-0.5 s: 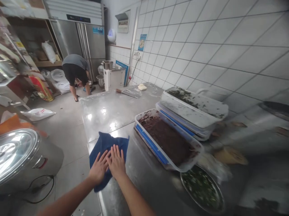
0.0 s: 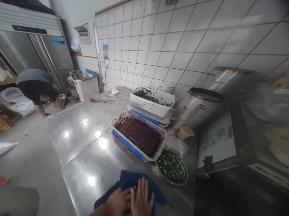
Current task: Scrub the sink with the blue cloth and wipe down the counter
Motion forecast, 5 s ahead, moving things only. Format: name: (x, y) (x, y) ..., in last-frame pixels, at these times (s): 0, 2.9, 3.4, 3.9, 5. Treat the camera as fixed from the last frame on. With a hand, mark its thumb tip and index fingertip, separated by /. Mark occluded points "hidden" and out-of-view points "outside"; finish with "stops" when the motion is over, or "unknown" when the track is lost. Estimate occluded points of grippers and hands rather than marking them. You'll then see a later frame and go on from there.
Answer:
blue cloth: (132, 191) (181, 173) (183, 184) (175, 186) (181, 190)
right hand: (130, 189)/(138, 178) (181, 166)/(186, 161) (164, 180)/(173, 176) (173, 174)/(178, 170) (175, 176)/(178, 171)

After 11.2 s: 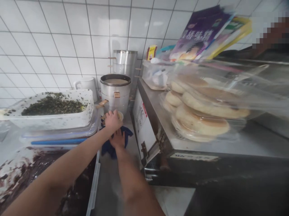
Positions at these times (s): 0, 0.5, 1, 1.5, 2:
blue cloth: (116, 141) (122, 145) (130, 213) (120, 136) (123, 174)
small plastic cup with beige contents: (118, 118) (112, 123) (108, 119) (113, 116) (114, 129)
left hand: (122, 121)/(116, 112) (116, 127)/(112, 116) (113, 123)/(107, 111) (117, 121)/(112, 109) (116, 134)/(112, 121)
right hand: (111, 135)/(114, 129) (121, 142)/(131, 137) (108, 214)/(116, 193) (119, 129)/(123, 125) (121, 166)/(130, 156)

